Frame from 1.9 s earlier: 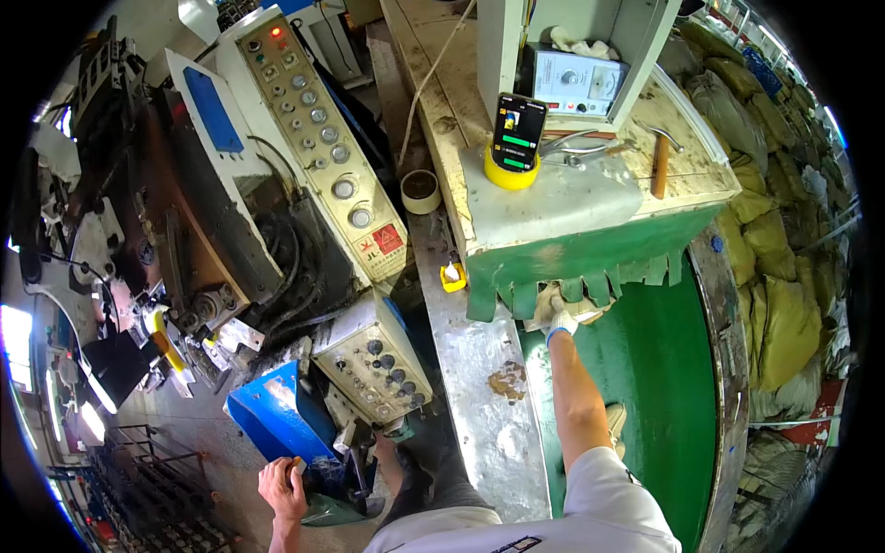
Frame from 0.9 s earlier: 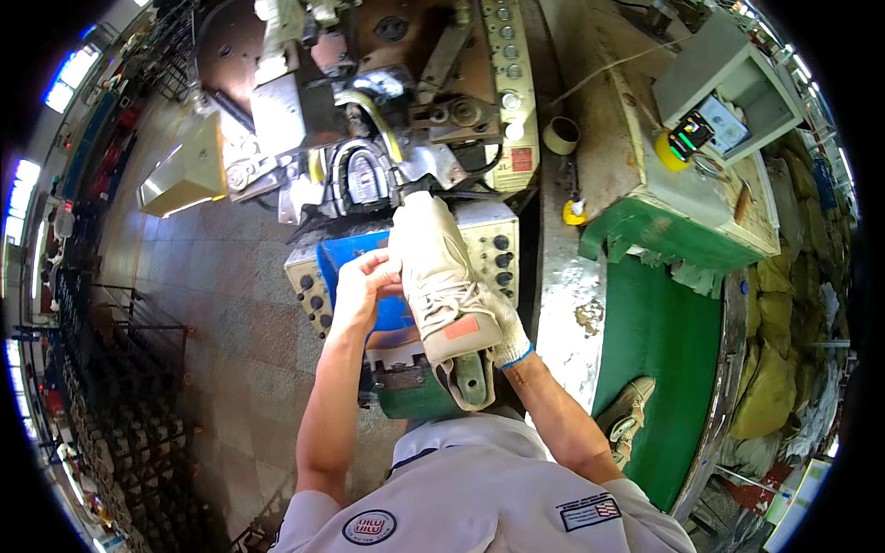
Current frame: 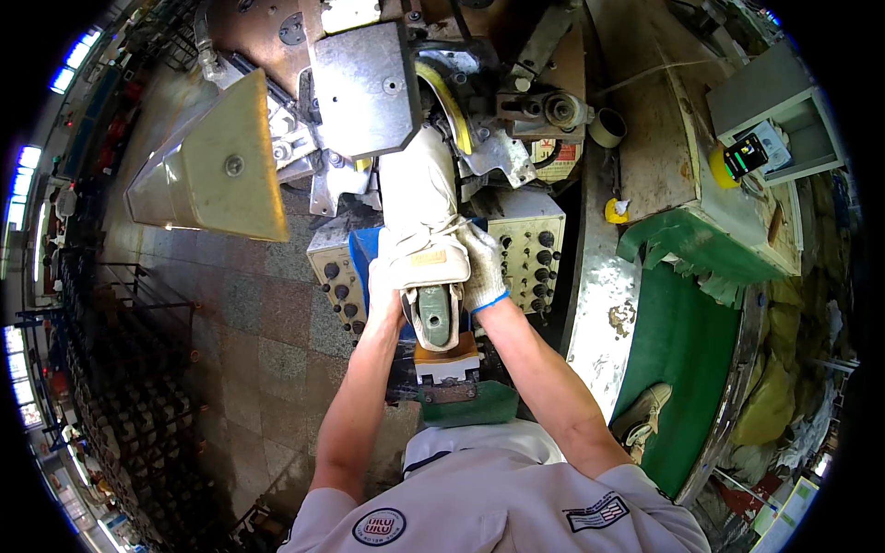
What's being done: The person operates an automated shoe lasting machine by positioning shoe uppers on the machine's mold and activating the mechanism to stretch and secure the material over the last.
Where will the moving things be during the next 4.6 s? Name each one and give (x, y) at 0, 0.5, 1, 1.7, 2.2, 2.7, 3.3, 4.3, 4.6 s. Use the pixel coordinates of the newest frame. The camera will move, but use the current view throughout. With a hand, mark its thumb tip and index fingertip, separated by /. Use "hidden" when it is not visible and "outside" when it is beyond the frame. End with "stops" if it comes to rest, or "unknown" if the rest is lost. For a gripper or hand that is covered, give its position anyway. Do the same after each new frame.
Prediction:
beige lace-up shoe on a last: (425, 232) (431, 231) (431, 231) (415, 257) (407, 268) (383, 269) (408, 299) stops
beige lace-up shoe on a last: hidden hidden hidden hidden hidden hidden (628, 336) (428, 249) (422, 239)
left hand: (406, 246)/(415, 237) (387, 237)/(421, 242) (384, 233)/(424, 237) (415, 287)/(382, 256) (430, 289)/(376, 264) (417, 296)/(372, 271) (383, 331)/(371, 303) (376, 219)/(363, 198) (399, 242)/(417, 232)
right hand: (463, 221)/(444, 216) (463, 222)/(446, 222) (463, 220)/(448, 232) (604, 323)/(596, 318) (650, 274)/(644, 277) (653, 262)/(653, 262) (627, 334)/(600, 319) (467, 218)/(453, 208) (463, 219)/(450, 215)

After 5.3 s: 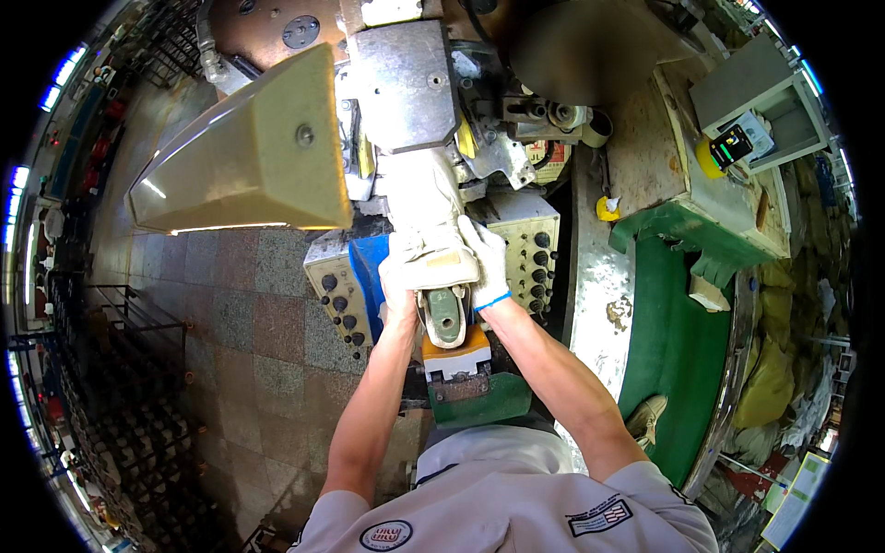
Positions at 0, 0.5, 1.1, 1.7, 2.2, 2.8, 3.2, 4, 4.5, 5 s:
beige lace-up shoe on a last: (410, 306) (410, 306) (402, 337) (415, 409) (650, 362) (655, 385) (644, 409) stops
beige lace-up shoe on a last: (431, 242) (392, 320) stops
beige lace-up shoe on a last: (708, 294) (708, 294) (708, 294) (708, 294) (708, 294) (708, 294) (708, 294) (688, 324) (602, 321) (472, 285)
left hand: (406, 251)/(420, 239) (403, 346)/(387, 341) (419, 342)/(403, 337) (384, 422)/(362, 365) (658, 297)/(633, 278) (602, 330)/(589, 312) (459, 343)/(447, 336) (466, 338)/(456, 336) (550, 265)/(545, 251) (411, 260)/(403, 244)
right hand: (462, 221)/(449, 221) (580, 291)/(561, 280) (582, 320)/(571, 307) (470, 467)/(488, 377) (595, 432)/(619, 382) (641, 394)/(637, 395) (680, 354)/(672, 361) (686, 337)/(676, 322) (613, 322)/(597, 313) (504, 265)/(485, 246)

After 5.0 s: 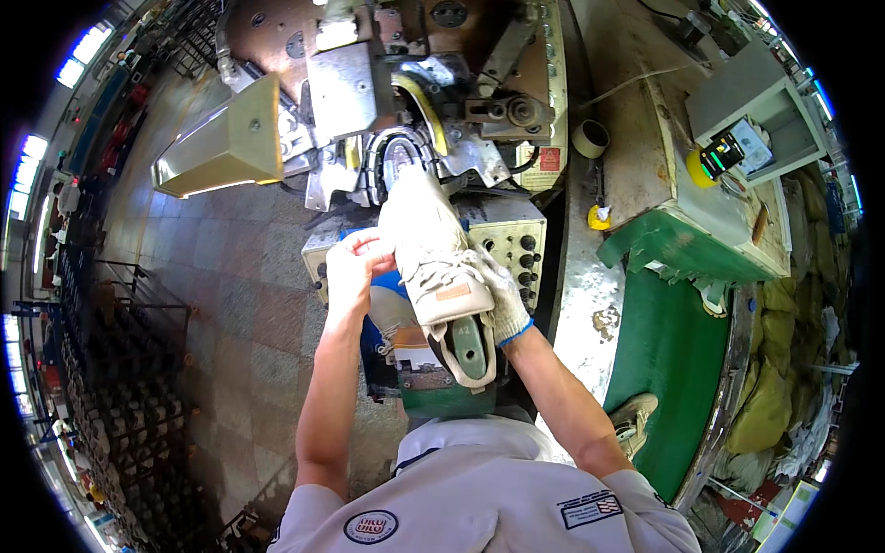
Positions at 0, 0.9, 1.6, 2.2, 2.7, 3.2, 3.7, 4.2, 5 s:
beige lace-up shoe on a last: (390, 311) (390, 311) (390, 311) (393, 316) (373, 339) (533, 328) (633, 386) (628, 400) (628, 400)
beige lace-up shoe on a last: (437, 270) (406, 226) (407, 227) (408, 249) (408, 249) (408, 249) (398, 212) (537, 332) (642, 374)
left hand: (390, 247)/(385, 233) (374, 226)/(403, 228) (378, 228)/(403, 230) (407, 341)/(396, 343) (388, 367)/(376, 359) (502, 400)/(460, 342) (427, 253)/(388, 230) (481, 372)/(517, 328) (446, 352)/(446, 334)
right hand: (472, 255)/(460, 239) (443, 214)/(433, 211) (445, 211)/(432, 220) (563, 308)/(551, 295) (549, 312)/(536, 298) (567, 325)/(529, 306) (660, 382)/(640, 375) (641, 356)/(627, 343) (655, 342)/(664, 353)

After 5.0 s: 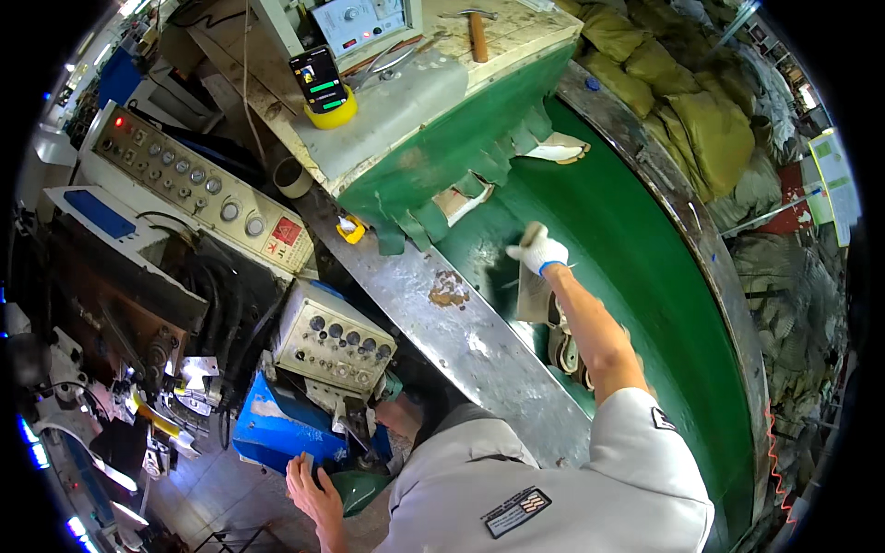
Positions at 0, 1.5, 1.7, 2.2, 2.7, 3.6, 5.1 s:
beige lace-up shoe on a last: (535, 283) (547, 300) stops
beige lace-up shoe on a last: (460, 202) (305, 411) (288, 418) (244, 418) (240, 416) (242, 418) (225, 448)
left hand: (317, 470)/(305, 460) (248, 423)/(251, 411) (239, 431)/(239, 422) (207, 434)/(200, 427) (239, 440)/(241, 423) (236, 433)/(249, 420) (246, 455)/(228, 457)
right hand: (512, 248)/(540, 238) (292, 416)/(290, 412) (269, 418)/(267, 408) (222, 414)/(218, 397) (226, 405)/(227, 400) (232, 400)/(234, 403) (489, 253)/(479, 251)

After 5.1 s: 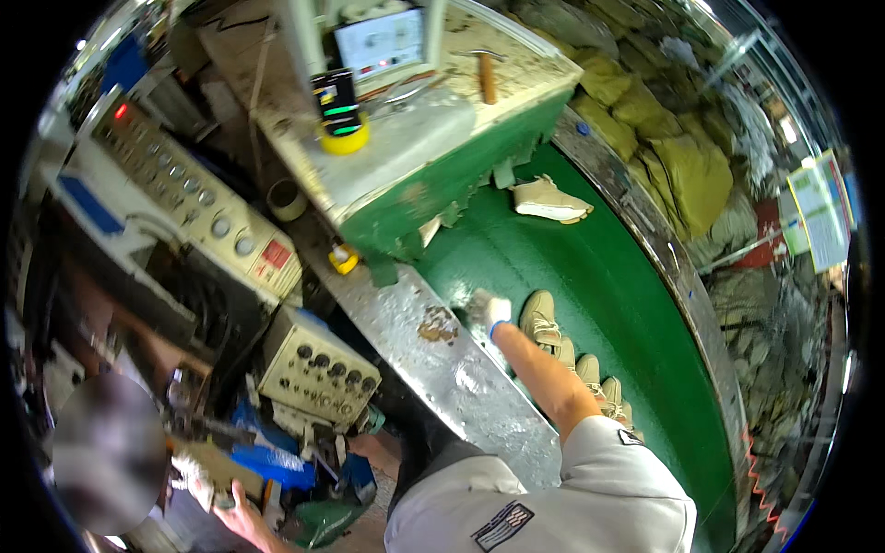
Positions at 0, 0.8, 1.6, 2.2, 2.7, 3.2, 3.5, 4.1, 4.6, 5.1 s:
beige lace-up shoe on a last: (207, 477) (200, 487) (261, 520) stops
beige lace-up shoe on a last: (550, 202) (547, 209) (247, 467) (191, 480) (196, 466) (197, 466) (196, 466) (215, 483) (200, 479) (193, 471)
left hand: (228, 484)/(208, 485) (229, 511)/(215, 509) (218, 455)/(224, 436) (192, 472)/(181, 461) (211, 464)/(221, 450) (208, 464)/(225, 454) (209, 463)/(226, 454) (216, 479)/(227, 456) (216, 463)/(218, 445) (216, 461)/(224, 442)
right hand: (475, 293)/(465, 290) (542, 206)/(536, 207) (280, 430)/(274, 427) (201, 443)/(199, 426) (209, 428)/(209, 430) (215, 426)/(216, 432) (213, 426)/(216, 433) (221, 428)/(225, 429) stops

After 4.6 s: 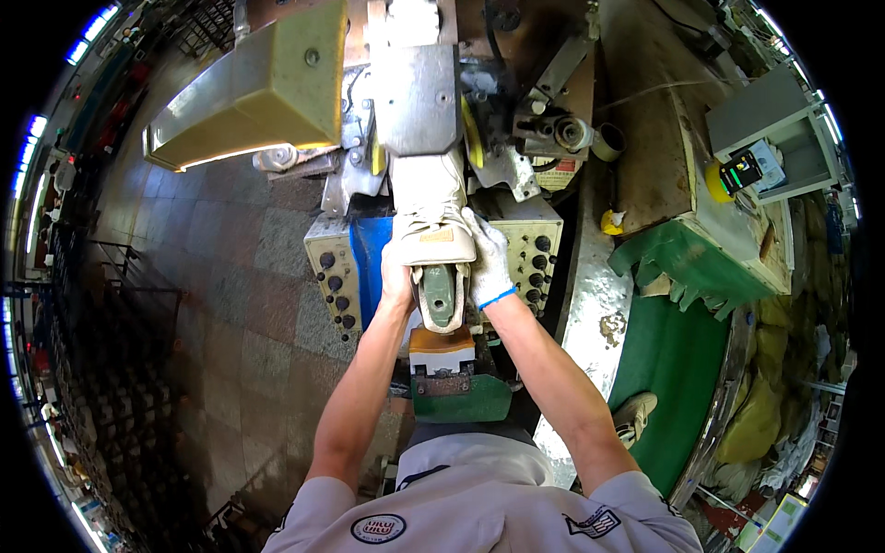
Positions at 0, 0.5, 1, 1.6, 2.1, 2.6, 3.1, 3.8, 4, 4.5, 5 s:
beige lace-up shoe on a last: (402, 332) (402, 332) (402, 332) (402, 332) (410, 317) (346, 394) hidden (766, 472) (763, 465) (764, 455) (751, 451)
beige lace-up shoe on a last: (433, 235) (432, 217) (430, 214) (433, 235) stops
left hand: (406, 233)/(425, 221) (402, 230)/(426, 225) (405, 230)/(426, 223) (416, 335)/(395, 316) (426, 327)/(414, 308) (389, 379)/(350, 353) (551, 434)/(523, 389) (681, 361)/(663, 380) (667, 375)/(653, 390) (662, 401)/(649, 400) (643, 402)/(642, 390)
right hand: (467, 213)/(452, 212) (468, 215)/(452, 218) (470, 216)/(454, 220) (554, 269)/(532, 255) (582, 317)/(570, 300) (574, 321)/(560, 296) (620, 393)/(605, 291) (653, 416)/(643, 370) (637, 419)/(626, 381) (623, 428)/(613, 383) (640, 390)/(617, 375)

